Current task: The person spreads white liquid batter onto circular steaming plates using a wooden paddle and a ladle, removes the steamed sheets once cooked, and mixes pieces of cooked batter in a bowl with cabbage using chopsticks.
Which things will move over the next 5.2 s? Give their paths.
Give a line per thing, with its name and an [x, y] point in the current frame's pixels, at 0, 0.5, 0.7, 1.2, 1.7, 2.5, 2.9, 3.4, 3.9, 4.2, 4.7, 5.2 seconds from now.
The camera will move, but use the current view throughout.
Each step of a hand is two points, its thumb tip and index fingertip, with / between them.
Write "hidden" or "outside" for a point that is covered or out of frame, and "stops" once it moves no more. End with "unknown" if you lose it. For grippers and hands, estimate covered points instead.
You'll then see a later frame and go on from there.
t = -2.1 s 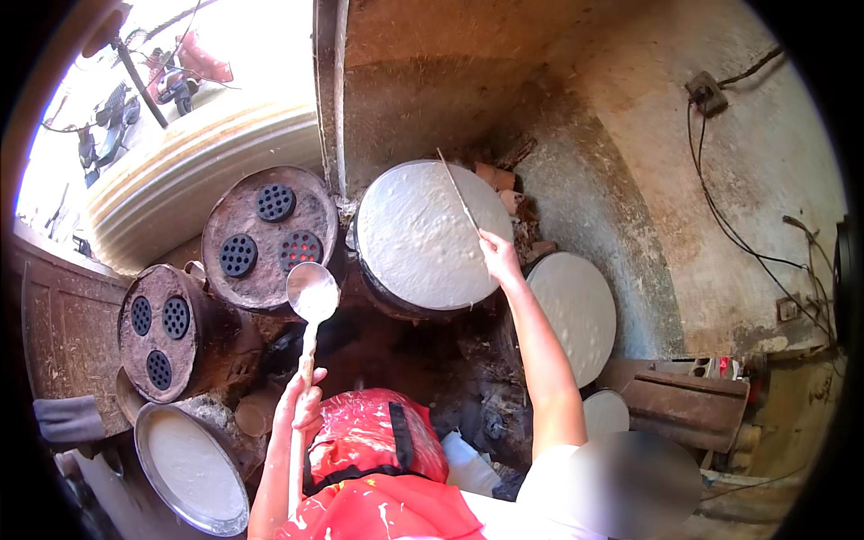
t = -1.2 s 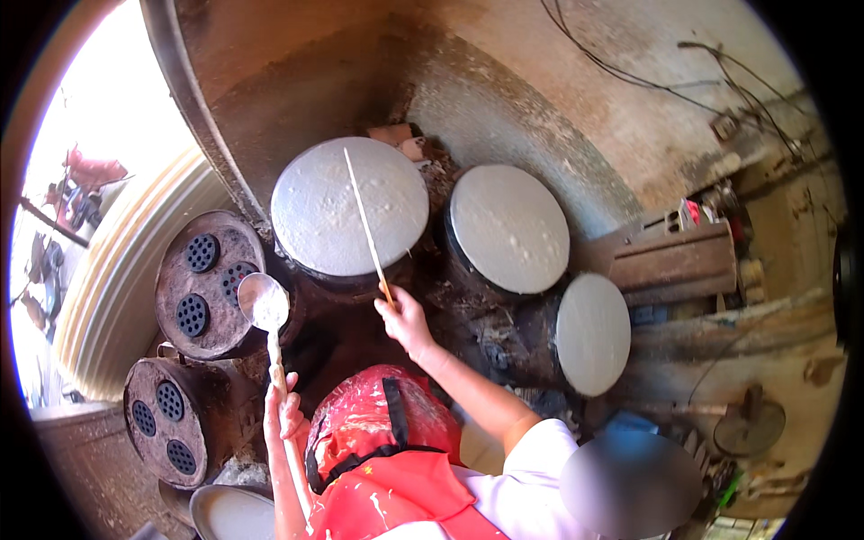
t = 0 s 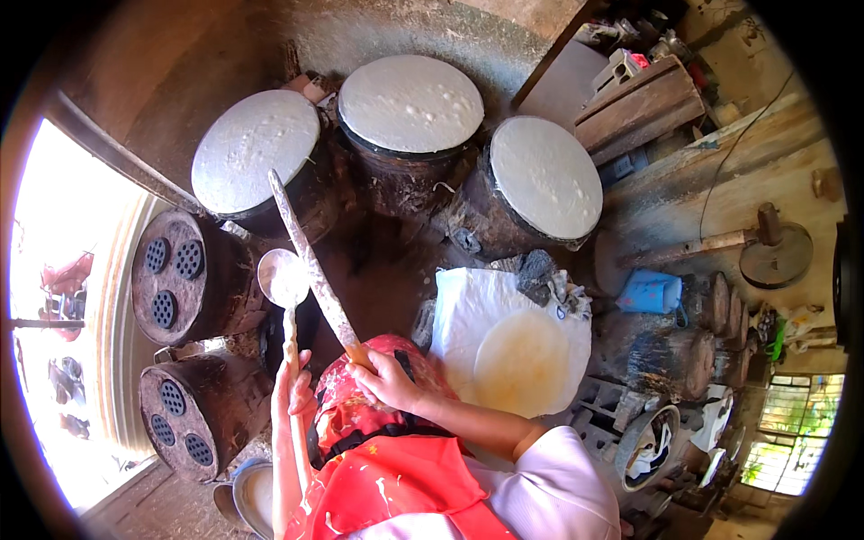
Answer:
metal ladle with long wooden handle: [290, 348] [335, 332] [351, 330] [365, 337] [304, 376] [218, 431] [290, 505] [301, 521] [315, 508] [327, 488] [326, 488] [334, 488]
long flat wooden batter paddle: [315, 270] [370, 271] [394, 276] [357, 306] [296, 329] [273, 332] [289, 418] [314, 425] [310, 421] [322, 403] [327, 410] [328, 408]
left hand: [282, 364]/[304, 354] [339, 335]/[365, 324] [358, 333]/[382, 325] [355, 355]/[368, 357] [306, 384]/[314, 383] [272, 405]/[279, 389] [312, 480]/[313, 472] [326, 478]/[330, 472] [333, 504]/[326, 491] [328, 484]/[326, 473] stops
right hand: [352, 367]/[354, 371] [399, 374]/[401, 376] [409, 380]/[410, 383] [380, 408]/[382, 406] [346, 421]/[351, 424] [330, 396]/[333, 398] [333, 425]/[341, 426] [328, 427]/[335, 429] [331, 429]/[338, 430] [345, 415]/[352, 417] stops

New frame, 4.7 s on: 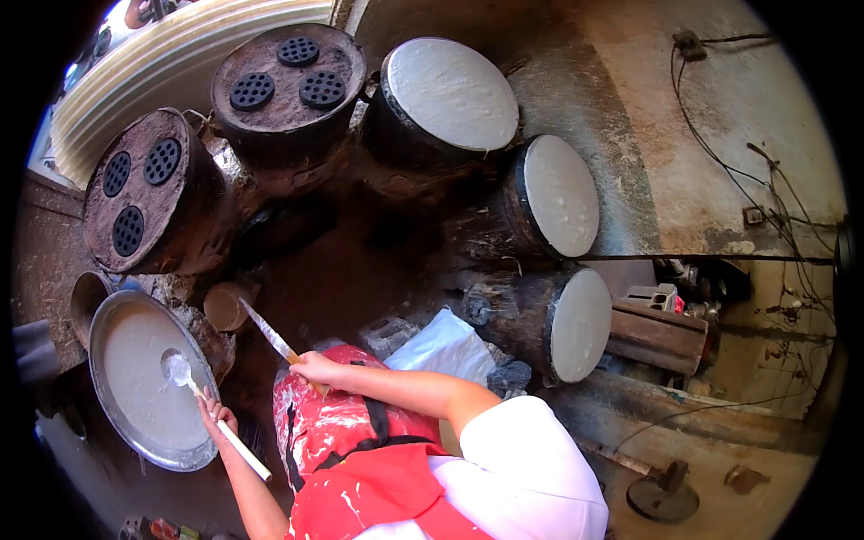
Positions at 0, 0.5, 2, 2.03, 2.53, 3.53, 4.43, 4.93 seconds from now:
metal ladle with long wooden handle: [209, 410] [216, 417] [226, 375] [225, 362] [228, 420] stops
left hand: [198, 399]/[205, 386] [203, 401]/[211, 388] [268, 445]/[263, 437] [268, 446]/[262, 438] [305, 539]/[298, 535] outside outside outside
right hand: [291, 368]/[296, 375] [296, 369]/[300, 375] [301, 347]/[305, 346] [309, 342]/[312, 341] [243, 431]/[245, 421] outside outside outside

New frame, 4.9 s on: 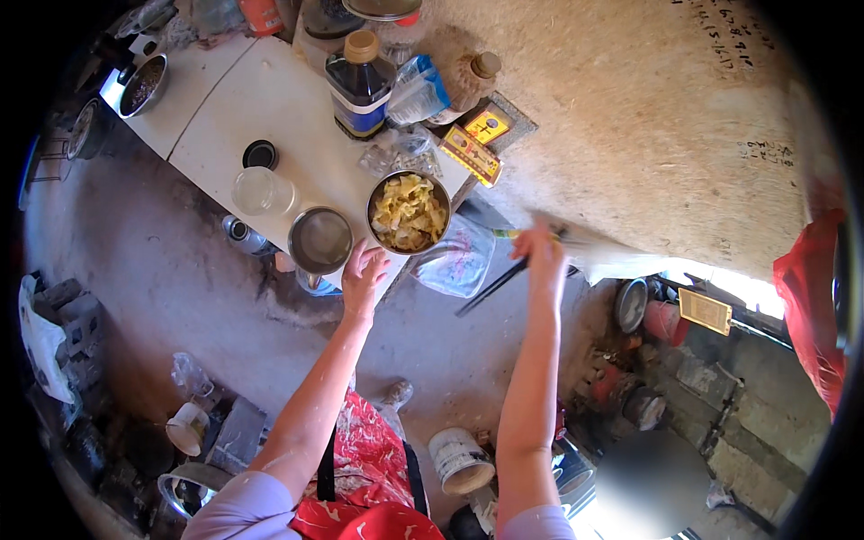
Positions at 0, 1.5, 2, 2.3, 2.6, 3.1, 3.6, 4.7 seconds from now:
steel bowl of cabbage and batter pieces: [409, 212] [541, 486] outside outside outside outside hidden hidden
pair of black chopsticks: [506, 277] outside outside outside outside outside outside outside
left hand: [383, 253]/[367, 241] [555, 463]/[570, 472] outside outside outside outside unknown
right hand: [535, 221]/[515, 233] outside outside outside outside outside outside outside

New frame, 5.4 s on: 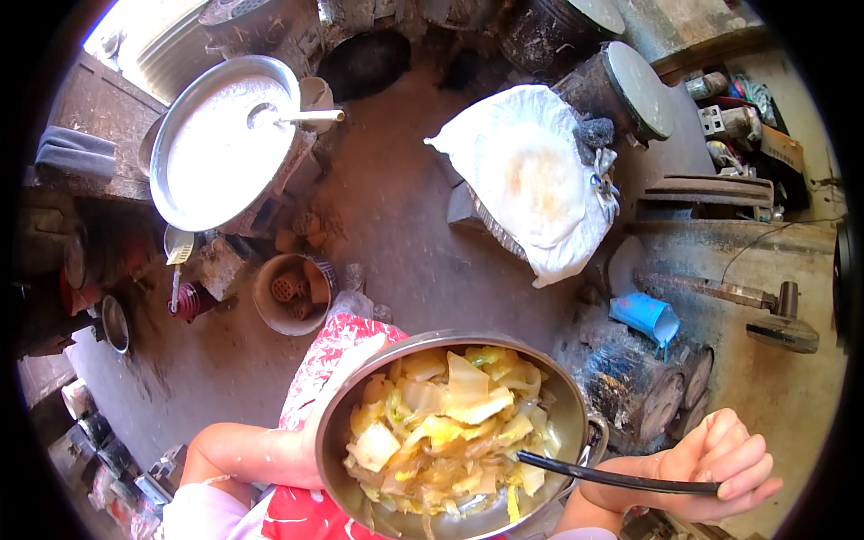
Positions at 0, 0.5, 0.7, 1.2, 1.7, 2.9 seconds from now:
steel bowl of cabbage and batter pieces: hidden hidden [320, 277] [317, 277] [447, 228] [435, 205]
pair of black chopsticks: [618, 479] [578, 377] [498, 290] [424, 192] [619, 171] [626, 132]

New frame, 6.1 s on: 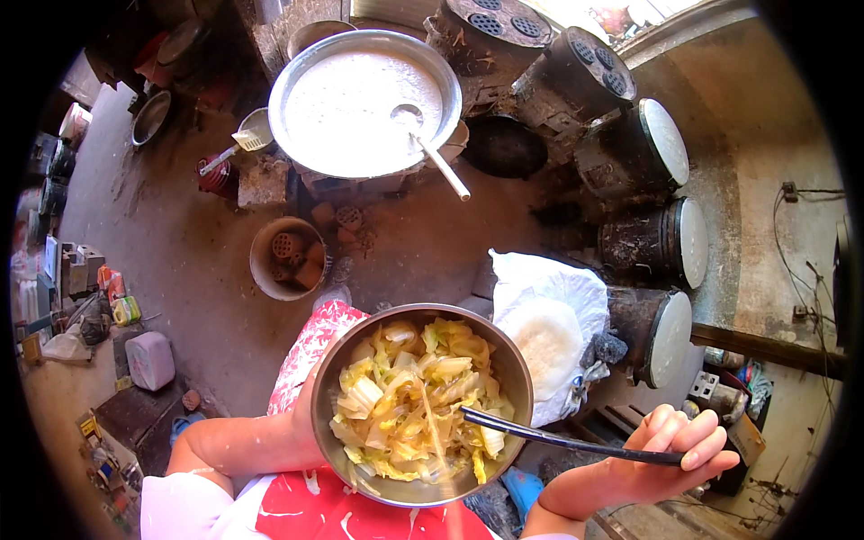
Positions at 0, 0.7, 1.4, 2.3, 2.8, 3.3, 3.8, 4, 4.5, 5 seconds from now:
steel bowl of cabbage and batter pieces: [421, 404] [428, 410] [427, 368] [439, 314] [438, 320] [434, 311] [438, 315] [442, 315] [445, 309] [463, 417]
pair of black chopsticks: [574, 443] [570, 494] [590, 415] [528, 374] [521, 349] [536, 405] [554, 366] [532, 337] [628, 339] [608, 452]
left hand: [351, 343]/[415, 348] [358, 343]/[422, 348] [365, 310]/[423, 314] [364, 264]/[422, 258] [364, 274]/[417, 269] [368, 265]/[420, 257] [371, 268]/[423, 261] [378, 267]/[427, 262] [381, 262]/[435, 256] [370, 355]/[435, 331]
right hand: [734, 461]/[687, 464] [697, 501]/[656, 494] [698, 483]/[662, 463] [644, 405]/[593, 399] [625, 363]/[593, 368] [624, 481]/[590, 452] [643, 382]/[602, 387] [626, 343]/[605, 349] [714, 342]/[692, 362] [706, 376]/[682, 407]

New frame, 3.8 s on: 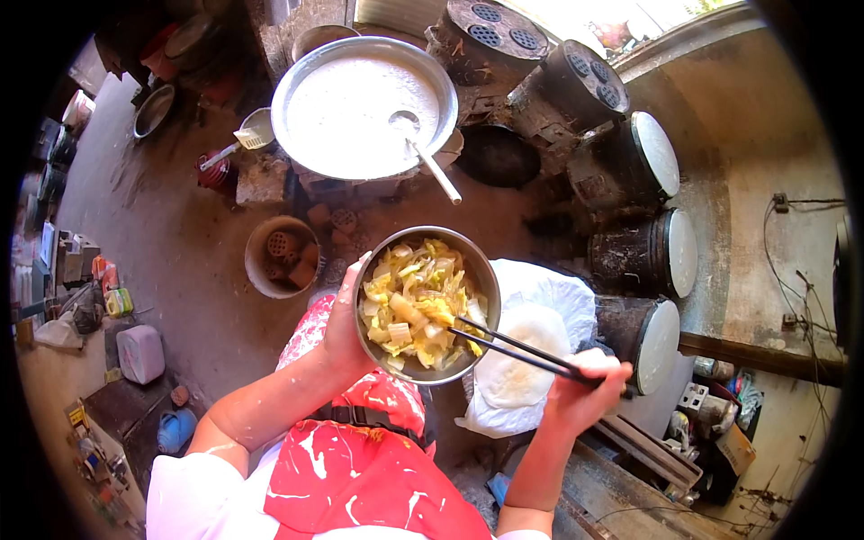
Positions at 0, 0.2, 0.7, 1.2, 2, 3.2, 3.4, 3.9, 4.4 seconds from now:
steel bowl of cabbage and batter pieces: [427, 305] [431, 305] [433, 300] [448, 396] [477, 445] [194, 225] [207, 218] [253, 192] [261, 187]
pair of black chopsticks: [537, 356] [517, 331] [609, 332] [590, 440] [621, 504] [237, 206] [245, 193] [275, 221] [286, 230]
left hand: [366, 258]/[415, 254] [372, 258]/[419, 256] [376, 253]/[426, 249] [362, 332]/[423, 315] [404, 368]/[473, 374] [169, 207]/[204, 203] [180, 202]/[212, 198] [230, 254]/[238, 255] [257, 300]/[264, 301]
right hand: [624, 373]/[584, 377] [608, 338]/[586, 343] [694, 336]/[671, 352] [687, 367]/[662, 395] [697, 407]/[667, 437] [214, 221]/[241, 222] [226, 210]/[242, 202] [268, 200]/[269, 200] [284, 192]/[282, 199]

